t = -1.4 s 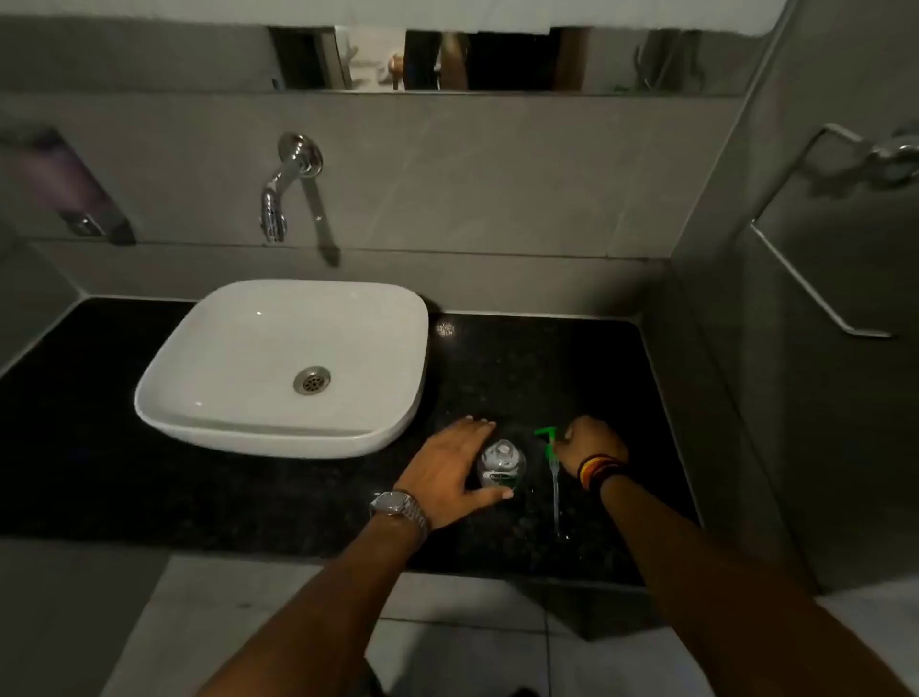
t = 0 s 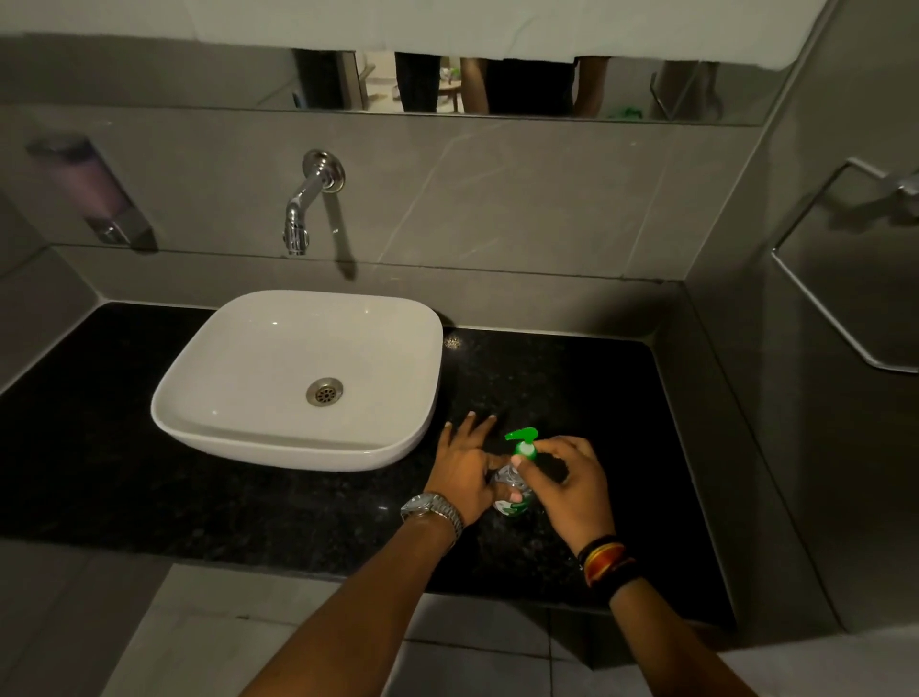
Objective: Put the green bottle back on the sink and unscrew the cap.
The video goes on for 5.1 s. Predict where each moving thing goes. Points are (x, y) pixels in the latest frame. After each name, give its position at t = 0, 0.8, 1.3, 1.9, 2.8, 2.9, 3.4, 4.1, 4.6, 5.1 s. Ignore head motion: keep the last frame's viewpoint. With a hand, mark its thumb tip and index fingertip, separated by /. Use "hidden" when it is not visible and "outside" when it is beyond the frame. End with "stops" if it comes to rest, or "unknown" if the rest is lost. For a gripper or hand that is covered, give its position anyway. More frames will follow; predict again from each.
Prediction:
green pump cap with dip tube: (524, 443) (518, 460) (518, 461) (521, 460) (519, 465) (519, 465) (519, 458) (519, 456) (526, 459) (522, 464)
right hand: (517, 462)/(529, 452) (510, 476)/(520, 462) (506, 481)/(524, 471) (507, 480)/(527, 470) (504, 482)/(520, 456) (511, 484)/(519, 461) (502, 472)/(529, 465) (507, 472)/(523, 469) (526, 462)/(527, 448) (520, 457)/(530, 466)

